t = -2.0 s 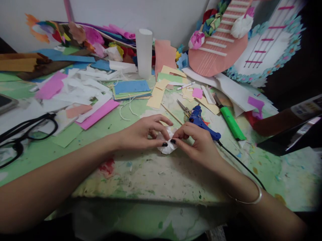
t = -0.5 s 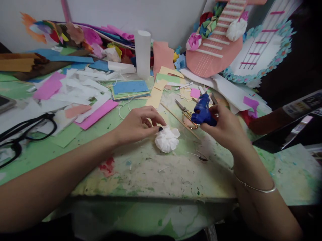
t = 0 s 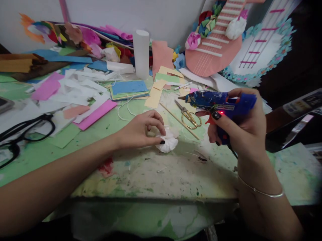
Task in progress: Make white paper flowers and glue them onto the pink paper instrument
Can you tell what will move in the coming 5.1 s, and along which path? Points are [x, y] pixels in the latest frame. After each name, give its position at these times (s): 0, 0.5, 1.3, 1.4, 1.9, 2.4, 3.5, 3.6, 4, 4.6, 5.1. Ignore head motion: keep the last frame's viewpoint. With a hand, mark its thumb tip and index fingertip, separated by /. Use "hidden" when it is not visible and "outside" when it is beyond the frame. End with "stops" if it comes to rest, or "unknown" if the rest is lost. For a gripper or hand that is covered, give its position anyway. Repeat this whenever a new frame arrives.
blue hot glue gun: [221, 109] [226, 120] [209, 136] [208, 137] [208, 138] stops
left hand: [164, 139]/[165, 137] [160, 128]/[158, 129] [160, 130]/[155, 129] [161, 136]/[156, 131] [162, 141]/[159, 135] [160, 145]/[157, 138] stops
right hand: [214, 117]/[231, 101] [218, 125]/[243, 111] [202, 141]/[213, 133] [202, 142]/[211, 134] [203, 142]/[209, 136] [203, 143]/[210, 136] [202, 143]/[208, 134] [203, 144]/[208, 135] stops

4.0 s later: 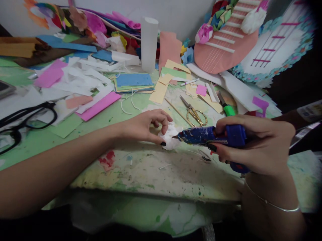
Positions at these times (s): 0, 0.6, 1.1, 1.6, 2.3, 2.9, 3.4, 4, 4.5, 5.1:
blue hot glue gun: [217, 138] [216, 138] [217, 139] [215, 138] [218, 139] [218, 140] [218, 140] [216, 140] [226, 135] [282, 111]
right hand: [211, 142]/[218, 134] [210, 143]/[216, 135] [210, 143]/[217, 135] [208, 143]/[216, 136] [210, 144]/[217, 136] [211, 144]/[219, 137] [210, 146]/[219, 137] [208, 146]/[217, 137] [215, 139]/[228, 132] [287, 108]/[299, 108]

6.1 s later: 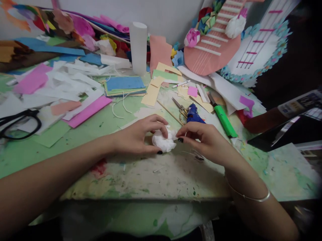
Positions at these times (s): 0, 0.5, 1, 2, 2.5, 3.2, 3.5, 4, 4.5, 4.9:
left hand: [159, 148]/[166, 140] [160, 146]/[165, 142] [162, 144]/[167, 140] [163, 145]/[167, 142] [161, 144]/[167, 140] [163, 145]/[168, 142] [163, 145]/[168, 142] [163, 146]/[169, 142] [166, 143]/[168, 143] [161, 150]/[168, 142]
right hand: [182, 138]/[178, 139] [176, 144]/[174, 146] [175, 144]/[175, 144] [169, 140]/[172, 142] [171, 136]/[173, 133] [170, 142]/[172, 143] stops

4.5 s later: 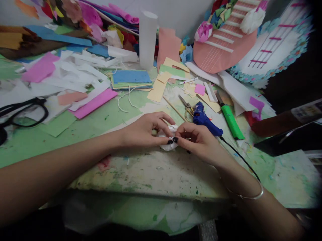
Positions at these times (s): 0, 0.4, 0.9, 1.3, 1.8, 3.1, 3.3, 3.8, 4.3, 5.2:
left hand: [172, 141]/[174, 140] [166, 148]/[173, 140] [164, 146]/[169, 140] [166, 146]/[169, 142] [165, 146]/[169, 142] [171, 152]/[179, 117] [169, 148]/[179, 120] [171, 147]/[179, 123] [173, 146]/[181, 128] [172, 145]/[184, 130]
right hand: [175, 139]/[178, 142] [177, 139]/[177, 141] [177, 140]/[178, 142] [176, 140]/[178, 143] [176, 141]/[178, 143] [189, 139]/[183, 131] [185, 143]/[179, 140] [184, 142]/[180, 143] [187, 138]/[182, 140] [189, 127]/[188, 127]

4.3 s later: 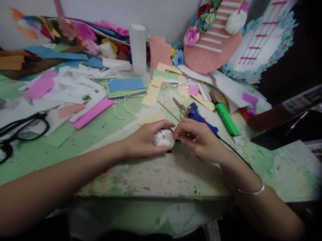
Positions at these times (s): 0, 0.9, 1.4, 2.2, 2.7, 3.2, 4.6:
left hand: [168, 148]/[175, 130] [167, 147]/[178, 131] [159, 146]/[177, 129] [164, 144]/[171, 131] [165, 147]/[172, 136] [172, 158]/[179, 143] [157, 147]/[170, 140]
right hand: [181, 139]/[176, 141] [181, 128]/[180, 129] [185, 131]/[183, 132] [183, 141]/[170, 140] [177, 139]/[174, 142] [176, 139]/[174, 144] [205, 105]/[208, 114]

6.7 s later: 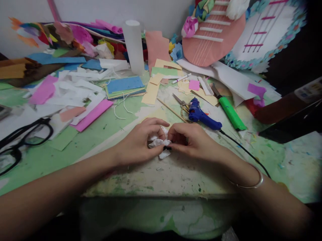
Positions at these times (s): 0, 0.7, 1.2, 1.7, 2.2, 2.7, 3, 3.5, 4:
white paper flower: [160, 143] [157, 141] [157, 138] [161, 140] [162, 142] [166, 131] [166, 135] [166, 141] [168, 145]
left hand: [163, 144]/[163, 144] [168, 143]/[165, 137] [157, 154]/[171, 122] [160, 149]/[175, 120] [165, 149]/[176, 125] [166, 131]/[161, 123] [165, 132]/[162, 129] [165, 131]/[162, 134] [166, 138]/[167, 134]
right hand: [169, 145]/[171, 144] [168, 144]/[170, 145] [168, 143]/[163, 137] [165, 146]/[164, 141] [167, 149]/[166, 151] [172, 132]/[168, 136] [169, 134]/[167, 139] [169, 137]/[163, 140] [169, 136]/[169, 144]

